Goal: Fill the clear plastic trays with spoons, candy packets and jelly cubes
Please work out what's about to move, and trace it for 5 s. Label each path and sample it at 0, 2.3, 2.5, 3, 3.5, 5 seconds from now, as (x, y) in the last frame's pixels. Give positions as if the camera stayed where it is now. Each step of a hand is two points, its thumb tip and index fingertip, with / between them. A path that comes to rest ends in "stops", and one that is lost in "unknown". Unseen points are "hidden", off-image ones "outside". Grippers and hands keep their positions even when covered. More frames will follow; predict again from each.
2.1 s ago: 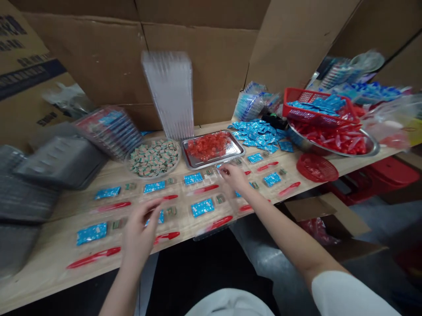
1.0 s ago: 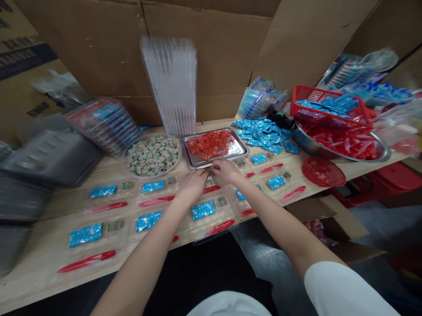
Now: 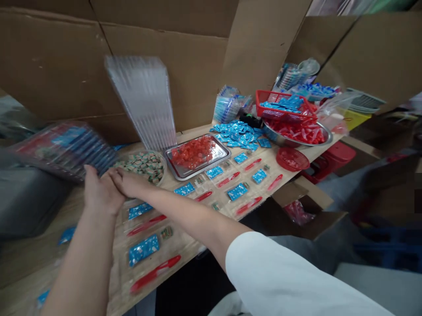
thin stack of clear plastic trays: hidden outside outside (82, 203) (113, 228) (109, 216)
left hand: (92, 168)/(129, 173) outside outside (57, 255)/(59, 253) (78, 227)/(119, 202) (115, 202)/(105, 189)

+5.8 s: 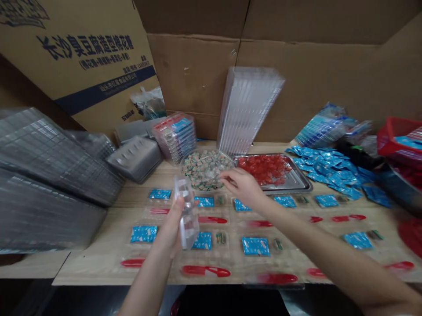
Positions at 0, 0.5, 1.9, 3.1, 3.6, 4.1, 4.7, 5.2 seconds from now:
thin stack of clear plastic trays: (187, 213) (195, 207) (183, 197) (158, 201) hidden hidden hidden hidden
thick stack of clear plastic trays: hidden hidden hidden hidden hidden (131, 154) (132, 146) (187, 202)
clear plastic tray: hidden hidden hidden (194, 167) (201, 168) (203, 164) (196, 163) hidden
left hand: (183, 194)/(192, 192) (205, 197)/(196, 180) (186, 187)/(177, 173) (163, 191)/(157, 179) (166, 184)/(154, 173) (143, 174)/(144, 170) (123, 147)/(121, 148) (160, 199)/(176, 178)
right hand: (221, 182)/(217, 182) (197, 197)/(198, 198) (190, 180)/(191, 185) (201, 162)/(200, 166) (210, 171)/(209, 168) (216, 156)/(221, 148) (200, 165)/(196, 161) (190, 173)/(187, 165)

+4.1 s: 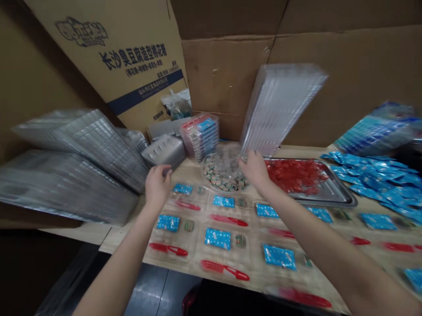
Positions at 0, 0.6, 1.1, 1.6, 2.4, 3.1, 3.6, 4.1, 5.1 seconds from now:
thick stack of clear plastic trays: (162, 149) (163, 143) (211, 199) (200, 193) (185, 193) (198, 194) (200, 194) (196, 194) (189, 193)
left hand: (171, 168)/(171, 165) (156, 143)/(154, 144) (190, 191)/(202, 175) (212, 187)/(196, 162) (192, 182)/(184, 172) (205, 185)/(194, 169) (204, 185)/(207, 181) unknown
right hand: (239, 157)/(245, 149) (224, 165)/(220, 161) (216, 171)/(213, 164) (208, 182)/(204, 185) (224, 158)/(224, 162) (213, 172)/(214, 176) (196, 178)/(197, 181) (215, 164)/(214, 167) (198, 175)/(196, 178)

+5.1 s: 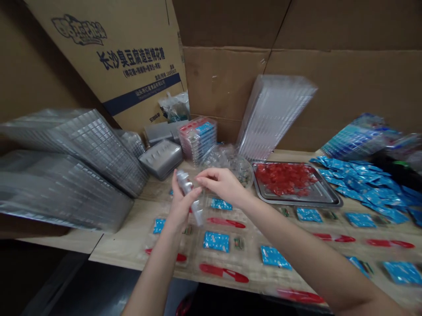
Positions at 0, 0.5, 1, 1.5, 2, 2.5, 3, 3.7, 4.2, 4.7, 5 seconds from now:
thick stack of clear plastic trays: (190, 197) (192, 196) (172, 194) (184, 199) (202, 198) (192, 197) (193, 200) (188, 193) (155, 154) (159, 154) (161, 155)
clear plastic tray: hidden hidden hidden hidden hidden hidden hidden hidden (250, 198) (270, 205) (290, 216)
left hand: (199, 188)/(181, 172) (197, 187)/(186, 174) (156, 182)/(174, 178) (187, 187)/(177, 172) (208, 188)/(201, 169) (196, 185)/(196, 177) (202, 190)/(193, 171) (199, 187)/(175, 166) (155, 145)/(155, 143) unknown
right hand: (199, 178)/(197, 182) (205, 174)/(205, 178) (214, 172)/(213, 174) (198, 181)/(197, 183) (200, 178)/(202, 182) (202, 175)/(202, 179) (192, 184)/(190, 188) (196, 182)/(194, 184) (245, 179)/(244, 185) (290, 205)/(288, 210) (323, 230)/(321, 235)

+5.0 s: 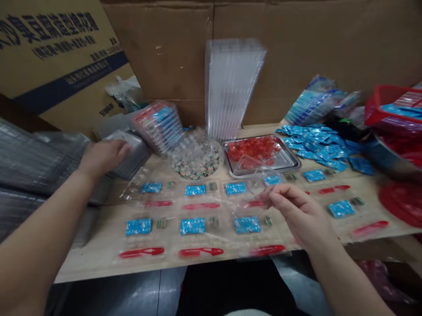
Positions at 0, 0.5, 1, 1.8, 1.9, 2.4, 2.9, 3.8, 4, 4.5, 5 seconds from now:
clear plastic tray: (253, 186) (231, 224) (199, 221) (178, 224) (199, 239) (248, 219) (251, 226) stops
red jelly cube: hidden hidden hidden hidden hidden hidden hidden hidden (271, 165) (274, 221) (273, 217)
left hand: (128, 143)/(125, 140) (218, 246)/(211, 228) (173, 248)/(167, 236) (152, 271)/(137, 273) (174, 271)/(171, 274) (220, 237)/(242, 230) (246, 170)/(246, 173) (265, 247)/(262, 224) (264, 243)/(261, 221) (263, 242)/(263, 221) (259, 247)/(260, 230)
right hand: (272, 193)/(271, 198) (270, 238)/(265, 235) (240, 240)/(226, 232) (212, 230)/(206, 229) (225, 224)/(217, 220) (279, 200)/(276, 189) (272, 132)/(271, 132) (274, 159)/(268, 160) (272, 167)/(269, 167) (271, 219)/(270, 219) (277, 161)/(276, 157)

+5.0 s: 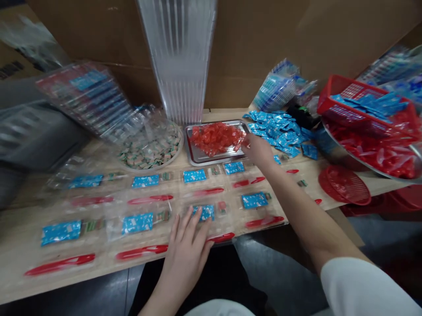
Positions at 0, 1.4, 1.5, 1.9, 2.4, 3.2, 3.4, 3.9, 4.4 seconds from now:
red jelly cube: (243, 144) hidden hidden (213, 208) stops
red jelly cube: hidden hidden hidden (219, 161) (205, 173) (191, 214) (191, 213) stops
red jelly cube: hidden hidden hidden hidden hidden hidden hidden (213, 150) (200, 214)
left hand: (207, 239)/(211, 220) (195, 242)/(202, 237) (195, 241)/(201, 238) (198, 241)/(204, 237) (190, 215)/(194, 205) (193, 248)/(201, 242) (191, 246)/(200, 240) (191, 246)/(201, 239) (194, 217)/(196, 210)
right hand: (236, 147)/(236, 143) (202, 210)/(203, 209) (200, 214)/(202, 214) (215, 165)/(215, 167) (209, 170)/(206, 175) (194, 213)/(193, 209) (192, 215)/(193, 213) (212, 152)/(212, 151) (200, 211)/(199, 213)

